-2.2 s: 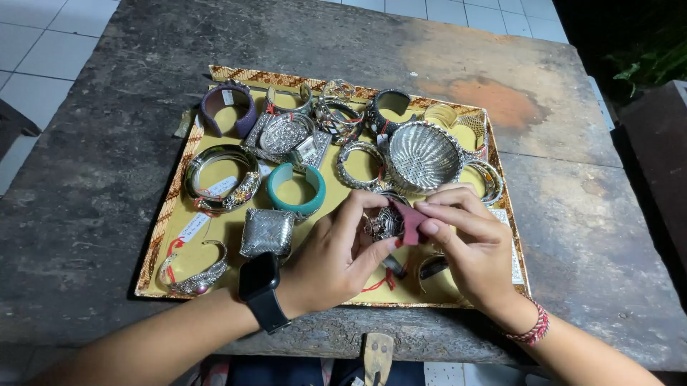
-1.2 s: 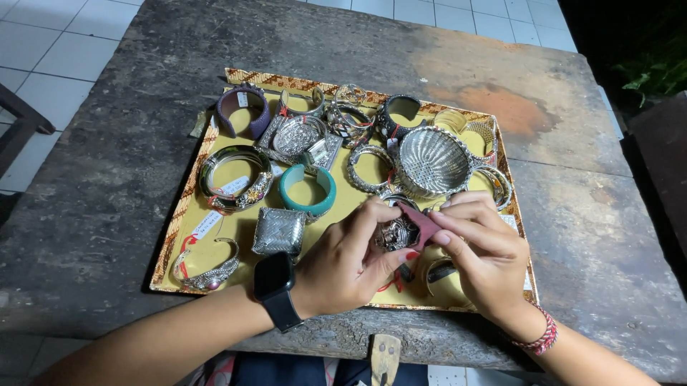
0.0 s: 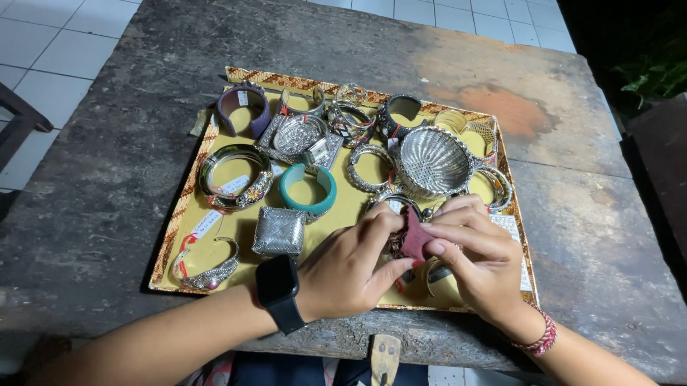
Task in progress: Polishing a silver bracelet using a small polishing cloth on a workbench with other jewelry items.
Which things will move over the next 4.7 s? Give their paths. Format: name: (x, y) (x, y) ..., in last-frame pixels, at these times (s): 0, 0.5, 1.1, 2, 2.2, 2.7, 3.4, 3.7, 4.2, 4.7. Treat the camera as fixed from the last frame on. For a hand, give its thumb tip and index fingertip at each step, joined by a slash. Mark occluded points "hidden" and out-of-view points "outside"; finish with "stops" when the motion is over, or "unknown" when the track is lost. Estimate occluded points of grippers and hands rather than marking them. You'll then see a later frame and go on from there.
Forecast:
ornate silver cuff bracelet: (397, 242) (396, 235) (400, 227) (405, 238) (406, 242) (407, 247) (407, 241) stops
maroon polishing cloth: (414, 236) (415, 231) (424, 223) (436, 248) (432, 253) (435, 260) (440, 263) (435, 265) (433, 268) (426, 266)
left hand: (413, 263)/(402, 232) (407, 254)/(402, 222) (400, 245)/(401, 208) (407, 259)/(404, 213) (409, 264)/(410, 224) (413, 268)/(412, 227) (396, 261)/(403, 214) (410, 267)/(409, 229) (408, 260)/(410, 226) (396, 254)/(406, 229)
right hand: (430, 245)/(422, 231) (428, 241)/(424, 225) (437, 233)/(430, 216) (447, 237)/(441, 245) (437, 239)/(434, 248) (432, 244)/(434, 253) (453, 244)/(448, 259) (430, 244)/(431, 259) (434, 245)/(433, 263) (430, 248)/(427, 268)

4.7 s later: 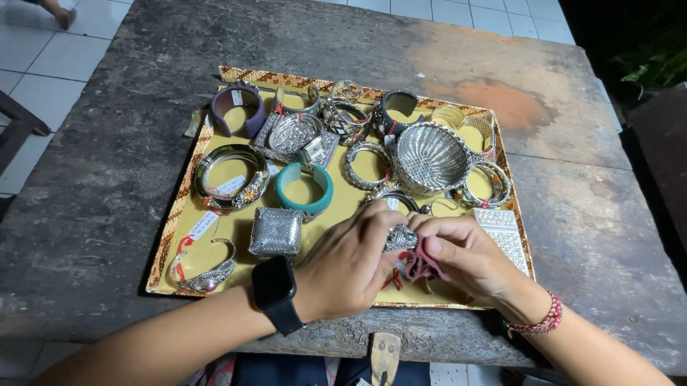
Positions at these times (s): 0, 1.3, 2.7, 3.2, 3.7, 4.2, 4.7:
ornate silver cuff bracelet: (400, 238) (393, 229) (387, 249) (385, 243) (381, 236) (384, 239) (389, 263)
maroon polishing cloth: (423, 263) (411, 248) (403, 252) (401, 244) (404, 238) (409, 245) (405, 245)
left hand: (393, 251)/(403, 226) (397, 244)/(392, 218) (400, 255)/(392, 254) (395, 252)/(381, 244) (389, 243)/(376, 239) (391, 248)/(377, 237) (403, 265)/(384, 253)
right hand: (426, 244)/(425, 264) (416, 229)/(412, 234) (403, 248)/(404, 246) (409, 241)/(402, 238) (414, 241)/(407, 233) (416, 240)/(414, 239) (413, 246)/(410, 248)

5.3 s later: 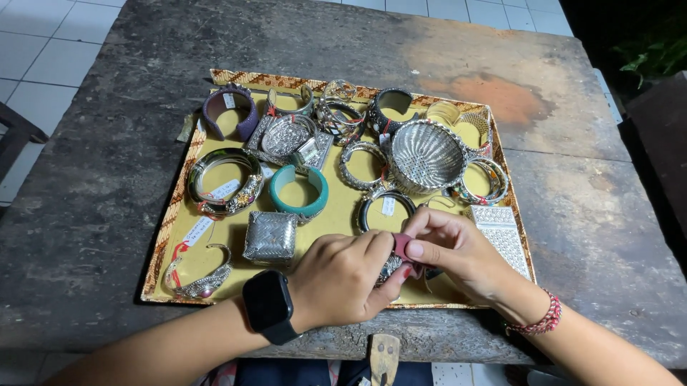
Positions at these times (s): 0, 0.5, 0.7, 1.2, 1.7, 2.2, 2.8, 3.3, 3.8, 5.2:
ornate silver cuff bracelet: (391, 267) (391, 260) (390, 259) (343, 189) (308, 148) (243, 86) (220, 158) (255, 112) (355, 193) (384, 231)
maroon polishing cloth: (404, 248) (408, 247) (406, 243) (389, 252) (380, 250) (379, 250) (378, 257) (380, 253) (418, 203) (403, 221)
left hand: (406, 271)/(385, 256) (404, 263)/(384, 254) (403, 262)/(382, 252) (343, 191)/(336, 171) (318, 154)/(305, 140) (259, 84)/(249, 76) (238, 133)/(239, 140) (255, 106)/(261, 101) (366, 224)/(376, 183) (385, 258)/(390, 232)
right hand: (408, 249)/(410, 247) (408, 242)/(410, 246) (409, 243)/(413, 246) (404, 255)/(402, 251) (395, 260)/(390, 252) (388, 260)/(385, 250) (388, 264)/(388, 257) (390, 259)/(391, 255) (440, 208)/(431, 200) (431, 209)/(414, 204)

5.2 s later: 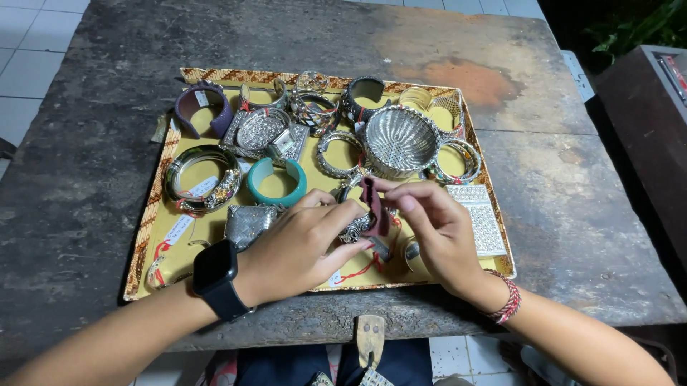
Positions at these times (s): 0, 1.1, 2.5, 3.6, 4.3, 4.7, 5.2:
ornate silver cuff bracelet: (357, 223) (361, 247) (377, 259) (369, 259) (363, 260) (375, 258) (373, 260)
maroon polishing cloth: (375, 211) (384, 222) (404, 225) (403, 224) (393, 236) (407, 223) (410, 224)
left hand: (361, 249)/(364, 223) (375, 258)/(367, 248) (373, 279)/(369, 273) (376, 286)/(370, 271) (372, 279)/(363, 265) (380, 285)/(374, 270) (382, 282)/(374, 260)
right hand: (401, 198)/(385, 194) (377, 238)/(362, 205) (389, 222)/(390, 238) (395, 225)/(381, 229) (379, 261)/(384, 221) (397, 225)/(380, 226) (402, 221)/(386, 226)

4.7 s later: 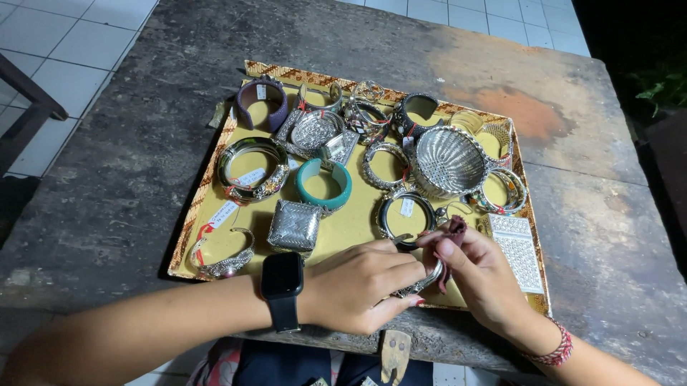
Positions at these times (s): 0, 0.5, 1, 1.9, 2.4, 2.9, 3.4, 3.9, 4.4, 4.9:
ornate silver cuff bracelet: (419, 276) (418, 277) (418, 264) (403, 240) (396, 220) (395, 222) (408, 262) (405, 269) stops
maroon polishing cloth: (451, 246) (455, 247) (449, 249) (450, 239) (437, 241) (438, 233) (449, 249) (433, 253) stops
left hand: (420, 303)/(416, 288) (423, 301)/(419, 277) (409, 281)/(402, 271) (418, 261)/(408, 240) (421, 241)/(407, 233) (417, 243)/(405, 236) (429, 287)/(426, 258) (424, 292)/(426, 260) (426, 291)/(430, 256) (426, 292)/(433, 250)
right hand: (441, 246)/(421, 243) (448, 242)/(428, 245) (442, 235)/(419, 229) (466, 218)/(438, 198) (455, 241)/(445, 225) (446, 233)/(454, 230) (452, 260)/(457, 252) (440, 255)/(449, 257) (439, 254)/(434, 232) (440, 255)/(434, 225)

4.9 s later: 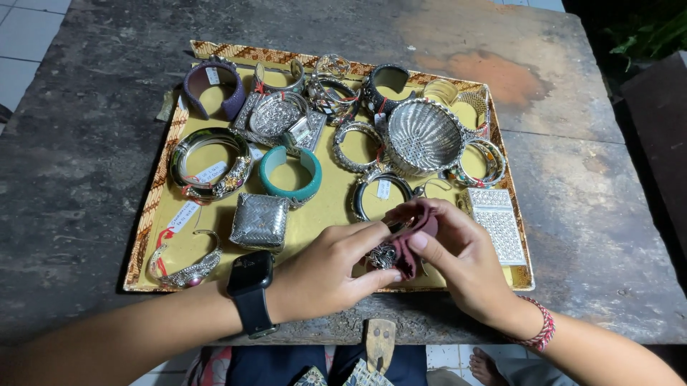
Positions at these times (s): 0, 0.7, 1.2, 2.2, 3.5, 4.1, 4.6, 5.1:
ornate silver cuff bracelet: (383, 255) (391, 251) (391, 253) (393, 257) (392, 268) (386, 273) (387, 248) (386, 232)
maroon polishing cloth: (413, 236) (421, 228) (422, 228) (417, 228) (423, 236) (417, 249) (430, 226) (428, 235)
left hand: (401, 278)/(406, 234) (401, 275)/(388, 259) (404, 277)/(389, 262) (403, 280)/(386, 268) (403, 296)/(391, 274) (393, 297)/(396, 275) (404, 277)/(389, 231) (393, 250)/(391, 231)
right hand: (415, 238)/(408, 205) (424, 223)/(409, 213) (425, 223)/(413, 218) (415, 224)/(401, 224) (411, 241)/(415, 238) (397, 269)/(410, 242) (417, 240)/(411, 232) (427, 229)/(403, 224)

